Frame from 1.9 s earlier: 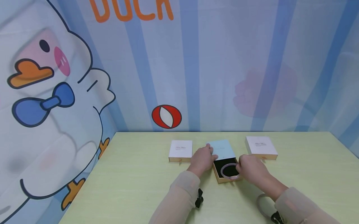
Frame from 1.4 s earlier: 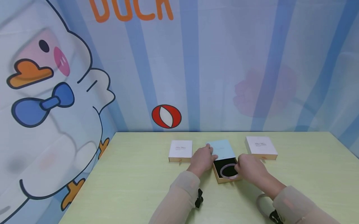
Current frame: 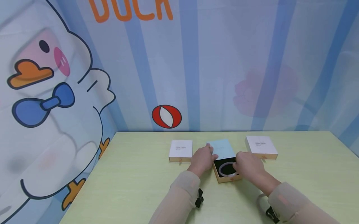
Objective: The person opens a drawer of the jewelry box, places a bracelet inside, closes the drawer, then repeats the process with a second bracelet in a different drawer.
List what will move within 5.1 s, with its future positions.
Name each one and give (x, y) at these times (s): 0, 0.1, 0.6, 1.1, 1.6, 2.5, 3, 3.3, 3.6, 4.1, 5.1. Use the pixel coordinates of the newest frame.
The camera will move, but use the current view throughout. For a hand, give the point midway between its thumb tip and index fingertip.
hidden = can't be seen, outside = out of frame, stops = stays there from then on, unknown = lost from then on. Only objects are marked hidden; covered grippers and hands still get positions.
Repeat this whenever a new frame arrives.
right hand: (233, 162) (233, 161) (232, 161) (232, 160) (232, 160) (230, 160) (230, 159) (230, 159) (230, 159) (229, 159) (226, 162)

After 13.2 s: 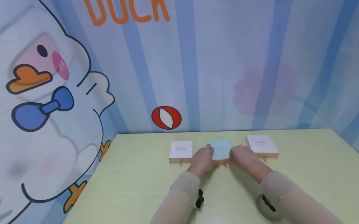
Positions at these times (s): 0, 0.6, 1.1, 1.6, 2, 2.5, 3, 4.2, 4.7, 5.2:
light blue jewelry box with drawer: (220, 151) (220, 151) (221, 151) (219, 152) (217, 151) (212, 151) stops
left hand: (213, 152) (213, 151) (211, 156) (208, 156) (206, 156) (205, 156) (209, 159) (225, 149) (232, 149) (236, 149)
right hand: (227, 155) (228, 155) (225, 154) (224, 154) (221, 154) (217, 154) (217, 154) (232, 149) (241, 147) (248, 144)

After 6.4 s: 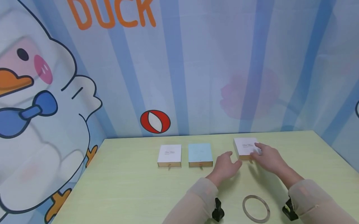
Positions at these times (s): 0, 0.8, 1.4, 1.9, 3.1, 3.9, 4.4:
white jewelry box with drawer: (247, 149) (248, 149) (247, 149) (246, 149) (243, 152) (240, 155) (239, 156)
left hand: (232, 153) (239, 154) (240, 155) (240, 156) (234, 161) (231, 158) (231, 160)
right hand: (247, 146) (251, 148) (249, 152) (247, 154) (244, 161) (242, 163) (242, 164)

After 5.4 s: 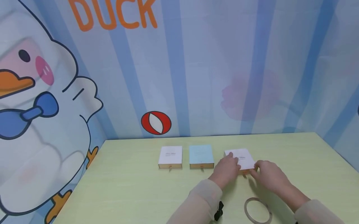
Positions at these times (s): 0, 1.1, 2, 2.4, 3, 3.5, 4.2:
right hand: (246, 166) (242, 169) (244, 173) (244, 174) (244, 175) stops

